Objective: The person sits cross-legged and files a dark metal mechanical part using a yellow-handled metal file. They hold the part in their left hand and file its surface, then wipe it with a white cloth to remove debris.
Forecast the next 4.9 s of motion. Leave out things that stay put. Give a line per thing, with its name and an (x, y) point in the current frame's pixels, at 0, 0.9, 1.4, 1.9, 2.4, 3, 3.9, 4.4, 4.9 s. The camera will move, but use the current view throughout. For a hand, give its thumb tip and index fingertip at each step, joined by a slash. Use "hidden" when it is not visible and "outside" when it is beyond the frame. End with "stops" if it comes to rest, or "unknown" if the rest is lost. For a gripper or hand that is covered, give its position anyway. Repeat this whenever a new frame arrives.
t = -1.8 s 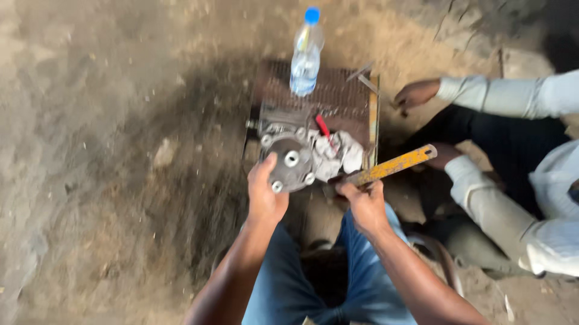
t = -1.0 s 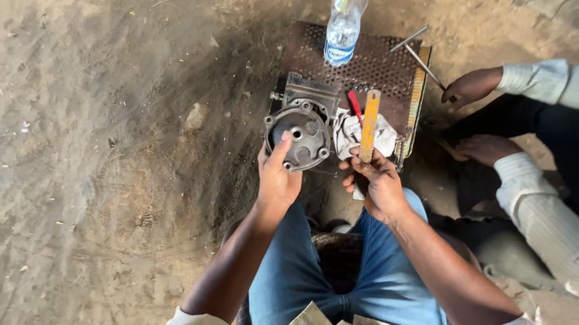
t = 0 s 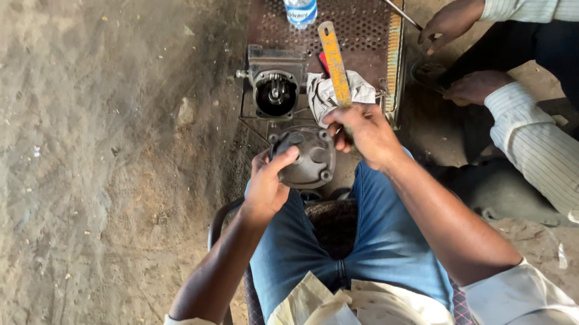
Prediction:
dark metal cover plate: (304, 157) (290, 151) (293, 157) (280, 148) (284, 149) (288, 145) stops
yellow flat metal file blade: (338, 81) (374, 116) (370, 119) (382, 108) (372, 105) (374, 103) (371, 90) (367, 90) (363, 89)
left hand: (292, 150)/(297, 141) (275, 147)/(283, 139) (278, 149)/(287, 142) (279, 157)/(271, 133) (291, 165)/(274, 140) (290, 159)/(280, 131) (293, 157)/(281, 130) (298, 158)/(287, 133) (298, 157)/(283, 137)
right hand: (338, 115)/(330, 125) (328, 134)/(331, 125) (326, 145)/(325, 136) (342, 131)/(349, 115) (331, 141)/(334, 125) (330, 133)/(340, 121) (331, 129)/(338, 108) (329, 130)/(334, 107) (327, 136)/(333, 114)

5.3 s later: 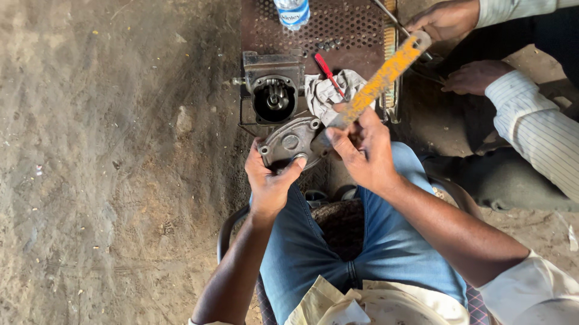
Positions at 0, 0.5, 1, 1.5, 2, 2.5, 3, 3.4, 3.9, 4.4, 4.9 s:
dark metal cover plate: (292, 145) (292, 146) (289, 148) (292, 150) (291, 148) (285, 150) (278, 148) (279, 152) (291, 139) (285, 148) (291, 146)
yellow flat metal file blade: (372, 91) (369, 88) (384, 90) (374, 115) (369, 143) (363, 150) (355, 150) (359, 144) (399, 134) (371, 146) (376, 100)
left hand: (302, 159)/(285, 138) (302, 160)/(285, 141) (284, 155)/(279, 135) (276, 153)/(283, 135) (278, 150)/(283, 135) (274, 153)/(274, 138) (268, 154)/(270, 134) (271, 155)/(270, 135) (284, 152)/(278, 137) (276, 151)/(273, 132) (298, 159)/(283, 136)
right hand: (333, 131)/(339, 108) (331, 136)/(336, 111) (340, 126)/(345, 108) (330, 141)/(332, 134) (323, 141)/(330, 138) (318, 154)/(324, 147) (314, 152)/(320, 146) (318, 149)/(327, 147) (344, 131)/(352, 133) (328, 141)/(336, 140) (340, 133)/(347, 119)

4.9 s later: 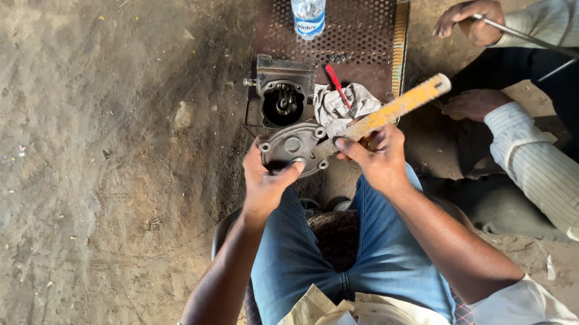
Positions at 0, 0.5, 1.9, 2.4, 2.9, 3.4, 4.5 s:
dark metal cover plate: (294, 150) (296, 146) (278, 141) (274, 142) (278, 147) (275, 140) (273, 143)
yellow flat metal file blade: (385, 115) (386, 113) (366, 106) (374, 52) stops
white cloth rag: (345, 107) (345, 107) (345, 107) (345, 107) (345, 107) (345, 107) (361, 128)
red screwdriver: (338, 87) (338, 87) (338, 87) (338, 87) (337, 60) (345, 43) (341, 65)
left hand: (299, 164)/(287, 139) (304, 162)/(286, 141) (284, 147)/(272, 133) (279, 149)/(269, 136) (283, 152)/(273, 135) (280, 151)/(270, 135) (273, 151)/(261, 133)
right hand: (343, 142)/(351, 129) (342, 143)/(351, 127) (354, 123)/(356, 116) (367, 58)/(377, 66) (341, 72)/(354, 71) (359, 49)/(361, 52) (394, 104)/(398, 105)

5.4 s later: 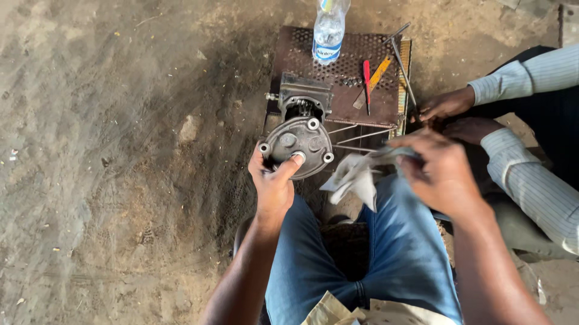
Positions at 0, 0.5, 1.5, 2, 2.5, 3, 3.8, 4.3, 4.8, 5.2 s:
white cloth rag: (362, 174) (404, 166) (338, 200) (332, 182) (333, 183) (349, 190) (346, 191) (330, 164) (344, 182) (338, 173)
left hand: (299, 156)/(285, 137) (297, 159)/(284, 138) (311, 163)/(294, 144) (314, 164)/(293, 144) (312, 161)/(295, 145) (307, 158)/(291, 139) (308, 158)/(294, 141) (315, 162)/(299, 146) (311, 158)/(296, 142) (300, 158)/(287, 137)
right hand: (403, 162)/(393, 144) (445, 146)/(439, 136) (335, 159)/(335, 149) (327, 156)/(333, 151) (343, 170)/(326, 154) (330, 153)/(333, 148) (348, 166)/(342, 156) (333, 161)/(321, 145) (346, 157)/(332, 141) (332, 150)/(338, 140)

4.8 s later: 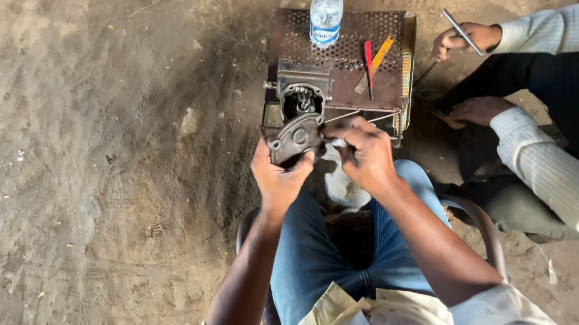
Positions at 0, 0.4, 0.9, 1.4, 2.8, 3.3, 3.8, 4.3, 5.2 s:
white cloth rag: (344, 176) (337, 167) (340, 148) (345, 169) (326, 183) (324, 184) (339, 172) (328, 188) (331, 185)
left hand: (310, 153)/(293, 137) (298, 153)/(283, 133) (297, 152)/(282, 135) (298, 154)/(282, 138) (308, 153)/(292, 137) (311, 157)/(293, 140) (306, 154)/(291, 138) (307, 153)/(291, 139) (318, 157)/(303, 139)
right hand: (345, 150)/(330, 134) (331, 144)/(336, 133) (354, 134)/(364, 122) (382, 149)/(373, 143) (322, 146)/(326, 139) (325, 151)/(326, 143) (344, 146)/(337, 141) (325, 160)/(318, 149) (333, 141)/(331, 131)

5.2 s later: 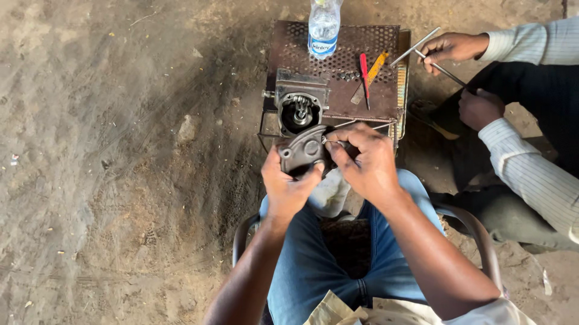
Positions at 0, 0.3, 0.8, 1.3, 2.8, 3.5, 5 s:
dark metal cover plate: (306, 150) (308, 150) (307, 160) (309, 156) (312, 162) (308, 151) (305, 147)
left hand: (318, 162)/(303, 143) (324, 163)/(307, 145) (324, 162)/(309, 146) (328, 161)/(309, 144) (330, 169)/(311, 147) (322, 166)/(304, 146) (318, 160)/(300, 145)
right hand: (334, 146)/(332, 136) (328, 144)/(328, 136) (320, 156)/(319, 147) (315, 169)/(318, 163) (323, 156)/(317, 150) (328, 138)/(336, 137) (340, 141)/(343, 139)

